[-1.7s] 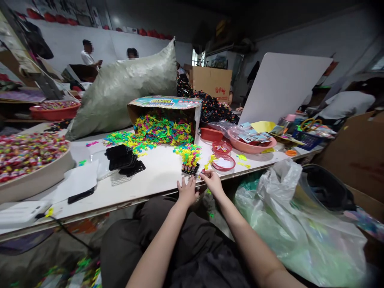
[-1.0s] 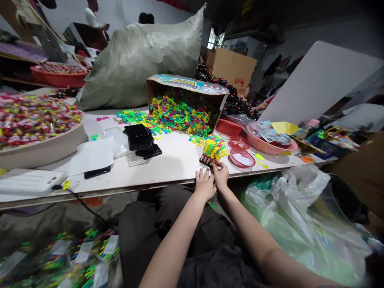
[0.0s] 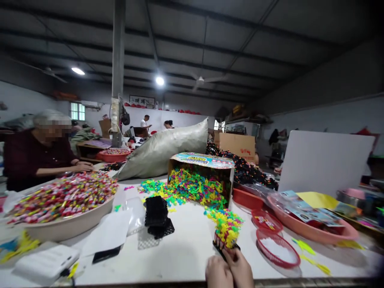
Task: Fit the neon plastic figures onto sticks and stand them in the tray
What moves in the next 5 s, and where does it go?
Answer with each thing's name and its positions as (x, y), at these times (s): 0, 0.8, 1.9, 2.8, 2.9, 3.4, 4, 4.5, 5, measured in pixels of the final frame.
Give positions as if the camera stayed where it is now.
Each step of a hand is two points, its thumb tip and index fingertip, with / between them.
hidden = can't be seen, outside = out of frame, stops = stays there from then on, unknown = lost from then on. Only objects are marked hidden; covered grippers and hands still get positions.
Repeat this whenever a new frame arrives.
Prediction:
black tray filled with neon figures on sticks: (226, 234) (226, 236) (226, 234) (236, 238) (238, 241) (236, 237) (226, 235) stops
left hand: (224, 273)/(230, 265) (220, 247)/(218, 244) (223, 251)/(220, 249) (221, 252)/(223, 251) (221, 253)/(223, 252) (222, 254)/(224, 254) (222, 251)/(219, 246) (225, 251)/(222, 250) (225, 252)/(222, 251)
right hand: (225, 252)/(227, 257) (223, 265)/(219, 264) (234, 255)/(230, 250) (242, 255)/(245, 256) (241, 256)/(244, 256) (242, 258)/(243, 256) (234, 260)/(230, 257) (228, 253)/(228, 255) (227, 253)/(229, 256)

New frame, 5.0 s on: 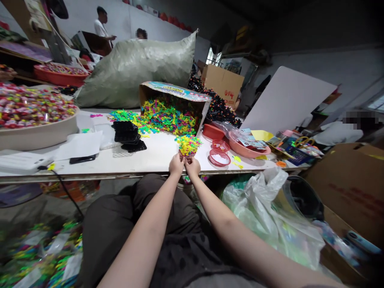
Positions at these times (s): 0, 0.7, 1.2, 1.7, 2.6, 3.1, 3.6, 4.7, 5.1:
yellow plastic figure on a stick: hidden (187, 164) (191, 168) (197, 157) hidden hidden hidden hidden hidden
left hand: (184, 158)/(183, 158) (184, 158)/(182, 157) (183, 157)/(182, 157) (183, 158)/(181, 157) (182, 158)/(181, 158) (182, 159)/(181, 159) (183, 156)/(180, 155) (176, 156)/(174, 155) (184, 159)/(179, 156)

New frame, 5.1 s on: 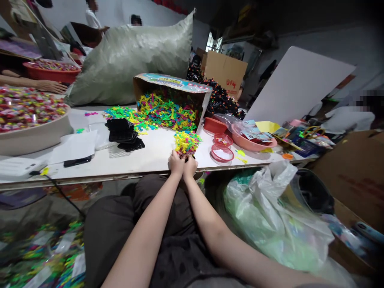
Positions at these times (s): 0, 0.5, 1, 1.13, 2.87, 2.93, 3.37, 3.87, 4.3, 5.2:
black tray filled with neon figures on sticks: (187, 146) (186, 145) (186, 146) (186, 146) (199, 146) (199, 147) (198, 147) (196, 147) (187, 145) (187, 144)
yellow plastic figure on a stick: hidden hidden hidden hidden hidden (154, 136) (157, 136) (159, 138) (160, 138) (173, 145)
right hand: (185, 157)/(184, 157) (185, 162)/(183, 160) (185, 163)/(183, 161) (185, 163)/(183, 161) (198, 156)/(200, 156) (197, 156)/(200, 156) (197, 157)/(199, 157) (196, 157)/(197, 157) (186, 158)/(184, 155) (187, 151)/(187, 151)

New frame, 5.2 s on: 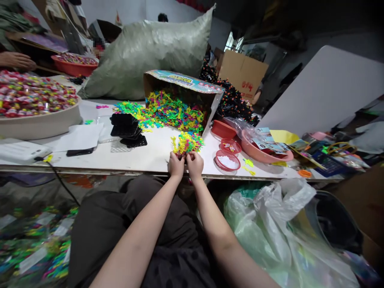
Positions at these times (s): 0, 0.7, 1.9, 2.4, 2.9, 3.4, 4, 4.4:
black tray filled with neon figures on sticks: (189, 146) (190, 146) (191, 145) (192, 147) (199, 150) (204, 150) (206, 151) (206, 153)
yellow plastic figure on a stick: (175, 146) (175, 145) (182, 147) (171, 147) (182, 145) (187, 148) stops
left hand: (184, 156)/(178, 155) (184, 156)/(179, 154) (185, 155)/(183, 154) (177, 156)/(176, 154) (185, 156)/(184, 153) (188, 159)/(188, 156) stops
right hand: (188, 155)/(188, 155) (190, 156)/(190, 155) (190, 154)/(189, 153) (192, 154)/(191, 154) (209, 161)/(210, 159) (204, 161)/(207, 160) (202, 162)/(205, 162) (202, 162)/(204, 162)

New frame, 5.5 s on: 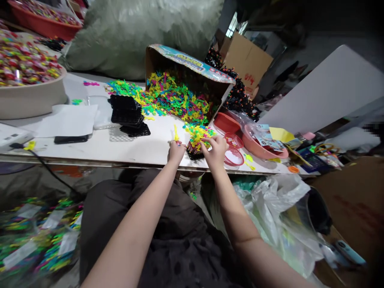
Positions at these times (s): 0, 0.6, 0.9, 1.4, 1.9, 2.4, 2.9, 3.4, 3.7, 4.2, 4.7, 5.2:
black tray filled with neon figures on sticks: (198, 143) (203, 144) (203, 144) (203, 144) (203, 144) (203, 144) (208, 146) (208, 146) (205, 146) (198, 143) stops
yellow plastic figure on a stick: hidden hidden hidden (212, 154) (227, 161) (220, 156) hidden hidden hidden hidden hidden hidden
left hand: (181, 145)/(181, 142) (185, 154)/(188, 152) (185, 152)/(191, 151) (185, 150)/(185, 138) (192, 161)/(196, 152) (192, 162)/(197, 159) (192, 162)/(197, 159) (193, 162)/(198, 159) (191, 161)/(196, 159) (187, 154)/(184, 147) (191, 153)/(189, 150) (189, 154)/(189, 151)
right hand: (203, 143)/(203, 141) (198, 159)/(197, 155) (191, 162)/(190, 159) (201, 159)/(201, 158) (219, 165)/(219, 161) (212, 159)/(212, 158) (210, 159)/(210, 157) (209, 159)/(210, 158) (206, 160)/(206, 158) (200, 160)/(195, 156) (196, 154)/(195, 153) (195, 153)/(195, 151)

